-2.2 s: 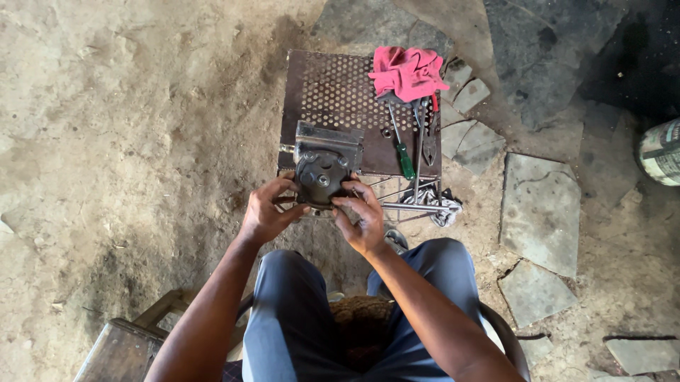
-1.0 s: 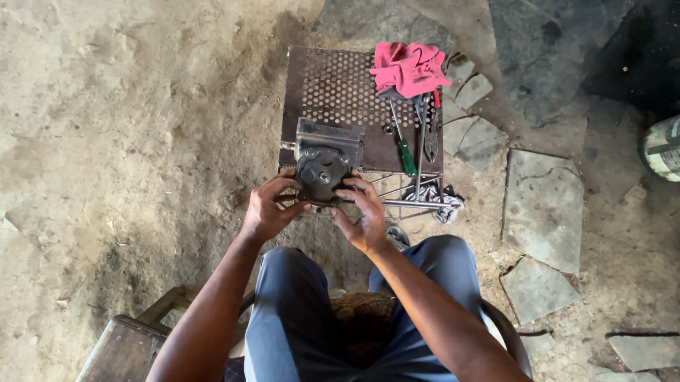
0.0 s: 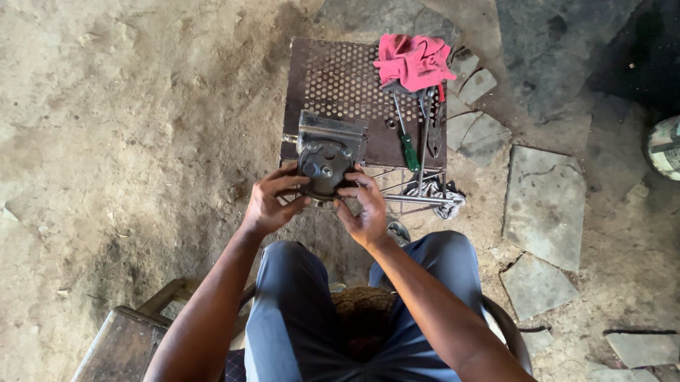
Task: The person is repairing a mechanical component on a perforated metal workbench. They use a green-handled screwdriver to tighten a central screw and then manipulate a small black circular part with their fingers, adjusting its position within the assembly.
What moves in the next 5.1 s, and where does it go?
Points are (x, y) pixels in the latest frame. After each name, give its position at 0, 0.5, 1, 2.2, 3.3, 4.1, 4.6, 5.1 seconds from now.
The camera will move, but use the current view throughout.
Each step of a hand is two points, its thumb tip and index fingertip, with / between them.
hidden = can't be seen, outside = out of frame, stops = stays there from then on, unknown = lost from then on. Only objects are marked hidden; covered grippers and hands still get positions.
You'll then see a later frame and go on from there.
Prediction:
right hand: (337, 202)/(342, 193) (337, 201)/(341, 194) (336, 201)/(341, 200) (335, 199)/(338, 192) (336, 200)/(337, 191) (338, 202)/(336, 192) (333, 201)/(341, 191) (391, 149)/(386, 139)

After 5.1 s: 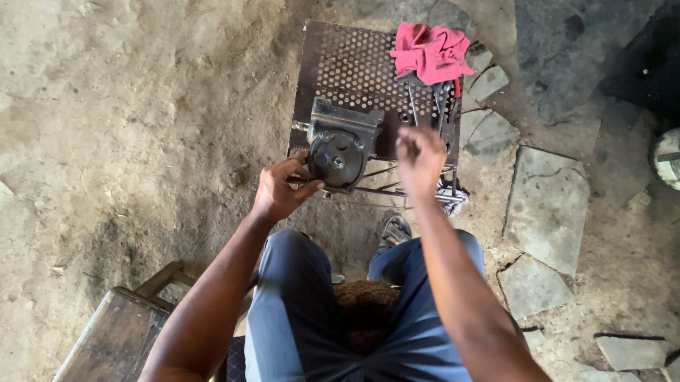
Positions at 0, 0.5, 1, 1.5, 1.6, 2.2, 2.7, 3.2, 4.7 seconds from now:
small dark metal nut: (395, 121) (384, 126) (373, 132) (334, 164) stops
left hand: (319, 185)/(308, 177) (323, 181)/(307, 167) (334, 186)/(328, 149) (333, 188)/(323, 150) (333, 188)/(323, 149) (324, 188)/(322, 151) (325, 187)/(322, 150) (324, 190)/(327, 153) (323, 192)/(328, 153)
right hand: (403, 142)/(400, 132) (406, 124)/(399, 113) (371, 141)/(373, 123) (335, 171)/(333, 157) (335, 173)/(334, 157) stops

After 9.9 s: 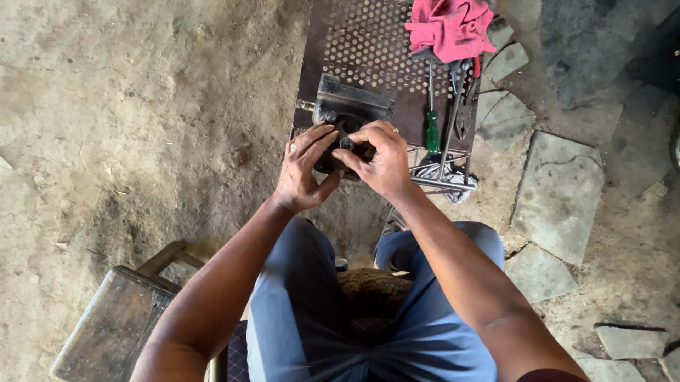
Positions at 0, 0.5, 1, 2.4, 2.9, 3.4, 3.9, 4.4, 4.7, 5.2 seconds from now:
left hand: (338, 174)/(334, 133) (336, 175)/(334, 133) (336, 175)/(335, 133) (358, 185)/(328, 118) (358, 184)/(329, 119) (351, 163)/(343, 134) (346, 150)/(347, 141) (352, 156)/(342, 142) (344, 155)/(347, 139) (344, 151)/(348, 139)
right hand: (336, 154)/(353, 138) (338, 154)/(349, 138) (341, 156)/(344, 134) (351, 158)/(346, 138) (336, 150)/(369, 144) (362, 157)/(360, 133) (352, 163)/(358, 140) (359, 156)/(357, 137) (353, 159)/(360, 141) (358, 156)/(362, 145)

